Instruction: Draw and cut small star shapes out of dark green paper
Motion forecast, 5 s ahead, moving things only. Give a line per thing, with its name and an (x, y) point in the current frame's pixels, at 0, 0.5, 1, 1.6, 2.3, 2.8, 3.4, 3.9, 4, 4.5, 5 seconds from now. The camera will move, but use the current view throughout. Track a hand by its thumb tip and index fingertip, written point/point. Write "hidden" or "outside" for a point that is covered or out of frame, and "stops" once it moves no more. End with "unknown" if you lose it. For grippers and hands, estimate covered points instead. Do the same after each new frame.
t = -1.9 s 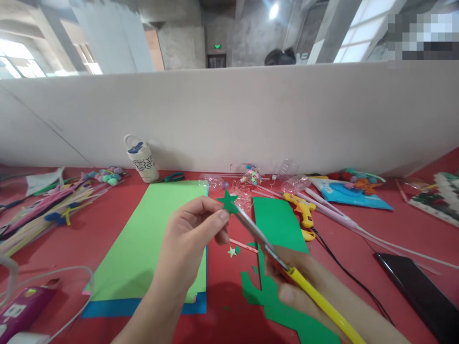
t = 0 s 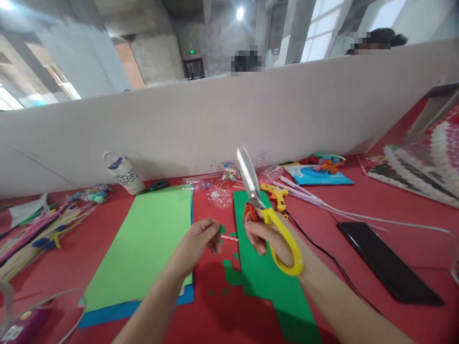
scissors with yellow and red handles: (261, 208) (266, 206) (268, 220) (261, 206) (267, 202) (270, 200) (267, 202) (266, 203) (266, 204) (258, 214) (270, 211)
dark green paper sheet: (265, 268) (265, 268) (265, 268) (265, 268) (265, 268) (265, 268) (265, 268) (265, 268) (265, 268) (263, 264) (258, 258)
left hand: (220, 222)/(219, 238) (215, 237)/(213, 229) (218, 231)/(216, 222) (221, 254)/(221, 242) (221, 257)/(221, 244) (209, 233)/(207, 226) (219, 233)/(218, 228) (227, 277)/(233, 269) (225, 274)/(231, 269) (226, 237)/(224, 236) (237, 245)/(237, 244)
right hand: (243, 221)/(255, 236) (248, 216)/(259, 233) (249, 228)/(262, 246) (243, 218)/(252, 230) (249, 214)/(260, 230) (251, 214)/(260, 228) (249, 216)/(257, 228) (249, 217)/(259, 231) (247, 218)/(258, 232) (248, 236)/(250, 232) (251, 228)/(252, 226)

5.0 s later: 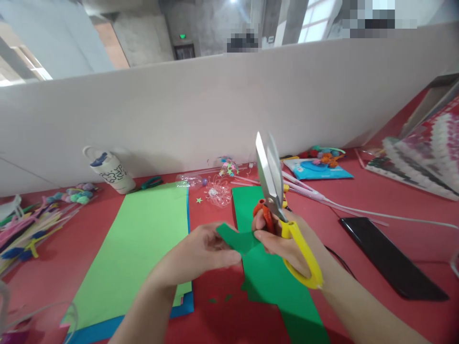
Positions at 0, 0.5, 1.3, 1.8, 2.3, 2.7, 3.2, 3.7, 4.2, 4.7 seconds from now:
scissors with yellow and red handles: (278, 212) (267, 224) (242, 250) (254, 233) (267, 215) (271, 213) (283, 203) (258, 218) (254, 224) (270, 215)
dark green paper sheet: (267, 268) (257, 263) (243, 234) (262, 274) stops
small squarish dark green paper piece: hidden hidden hidden (201, 197) (250, 232) (252, 231) (268, 223) (253, 236) (244, 241) (244, 240)
dark green paper offcut: hidden hidden hidden (181, 210) (226, 231) (227, 232) (202, 225) (236, 272) stops
left hand: (243, 255)/(242, 252) (214, 217)/(209, 220) (200, 213)/(195, 217) (191, 209)/(188, 214) (244, 239)/(238, 246) (243, 236)/(237, 244) (224, 232)/(216, 239) (236, 263)/(238, 264) (238, 252)/(236, 259) (245, 248)/(239, 246)
right hand: (257, 232)/(257, 229) (252, 241)/(258, 239) (225, 260)/(243, 266) unknown

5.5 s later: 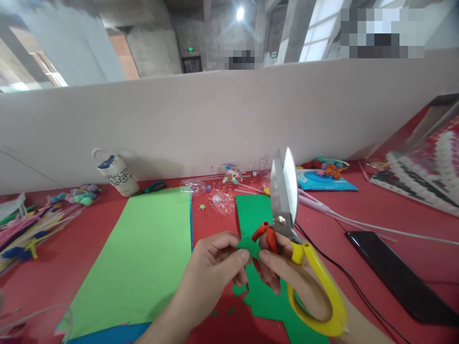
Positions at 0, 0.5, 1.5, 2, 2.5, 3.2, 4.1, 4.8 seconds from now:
scissors with yellow and red handles: (287, 232) (274, 237) (272, 232) (248, 250) (252, 250) (248, 255) (280, 224) (258, 255)
small squarish dark green paper piece: (249, 247) (234, 237) (247, 240) (208, 218) (206, 214) (208, 216) hidden (209, 276)
left hand: (251, 251)/(246, 262) (237, 239)/(232, 237) (259, 247)/(248, 249) (214, 220)/(208, 225) (210, 215)/(205, 221) (213, 218)/(210, 225) (238, 247)/(260, 235) (205, 277)/(202, 278)
right hand: (254, 247)/(262, 255) (256, 256)/(260, 265) (245, 245)/(246, 261) (234, 262)/(245, 268) (241, 266)/(248, 269) (236, 263)/(246, 273) (257, 248)/(266, 259) (277, 271)/(262, 250)

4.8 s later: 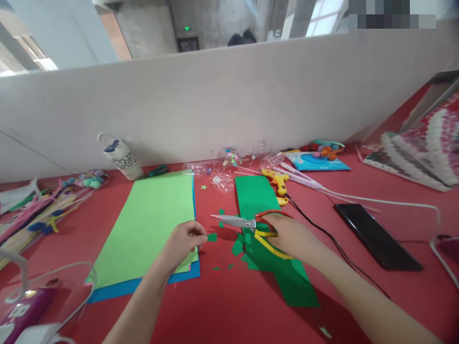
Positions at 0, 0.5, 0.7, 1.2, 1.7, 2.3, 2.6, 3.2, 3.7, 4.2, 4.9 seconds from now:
scissors with yellow and red handles: (255, 225) (249, 239) stops
small squarish dark green paper piece: (212, 237) (218, 245) (222, 250) (227, 254) (231, 256) (233, 266) stops
pink pencil: (228, 217) (228, 217) (228, 217) (221, 216) (257, 240) (267, 273) outside outside outside (279, 267) (268, 285)
left hand: (208, 238)/(206, 239) (214, 246)/(213, 247) (217, 250)/(216, 252) (217, 256)/(221, 258) (217, 276)/(232, 266) (220, 271)/(230, 270) outside outside outside (224, 288)/(235, 284) (218, 289)/(231, 286)
right hand: (271, 235)/(258, 220) (272, 248)/(255, 237) (270, 241)/(258, 234) (226, 220)/(227, 216) (243, 242)/(241, 244) (238, 257)/(235, 257) outside outside outside (242, 263)/(240, 263) (243, 266)/(233, 265)

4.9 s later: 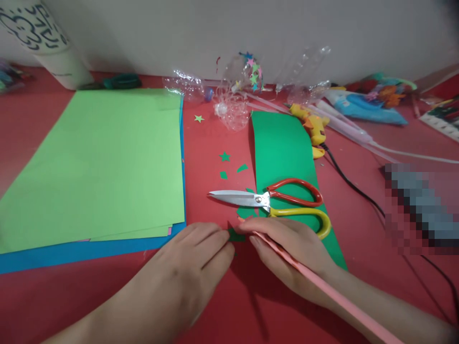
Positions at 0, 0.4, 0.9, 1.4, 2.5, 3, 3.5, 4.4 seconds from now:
pink pencil: (319, 282) (332, 283) (347, 261) (337, 244) (336, 241) (335, 238) (338, 239) (339, 240)
left hand: (213, 265)/(231, 257) (215, 261)/(228, 254) (209, 254)/(229, 241) (213, 257)/(230, 243) (211, 257)/(231, 242) (213, 256)/(232, 242) (213, 256)/(232, 242) (210, 258)/(231, 243)
right hand: (257, 236)/(240, 233) (258, 232)/(242, 234) (260, 232)/(248, 236) (260, 231)/(258, 244) (258, 233)/(255, 246) (256, 226)/(256, 239) (258, 227)/(260, 239) (261, 230)/(261, 243)

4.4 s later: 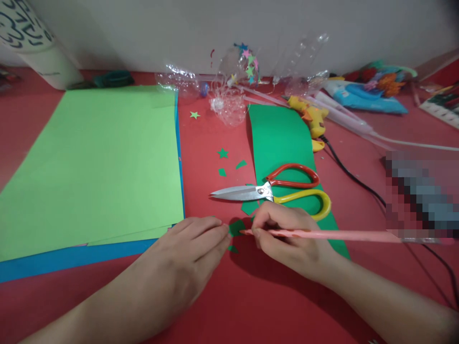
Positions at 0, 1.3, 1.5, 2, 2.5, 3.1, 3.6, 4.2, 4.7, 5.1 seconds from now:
pink pencil: (343, 235) (345, 240) (348, 241) (351, 236) (350, 244) (347, 254) (346, 257) (345, 256) (334, 267) (291, 276)
left hand: (212, 258)/(232, 242) (212, 258)/(233, 240) (211, 258)/(233, 241) (211, 260)/(234, 242) (206, 260)/(233, 241) (206, 259)/(232, 241) (208, 260)/(232, 243) (208, 259)/(232, 241) (212, 257)/(232, 242) (218, 249)/(228, 244)
right hand: (263, 227)/(262, 240) (259, 224)/(261, 236) (261, 224)/(264, 235) (263, 223)/(268, 235) (261, 225)/(264, 237) (258, 232)/(259, 245) (257, 234)/(257, 247) (257, 232)/(258, 246) (260, 216)/(248, 221) (248, 230)/(236, 237)

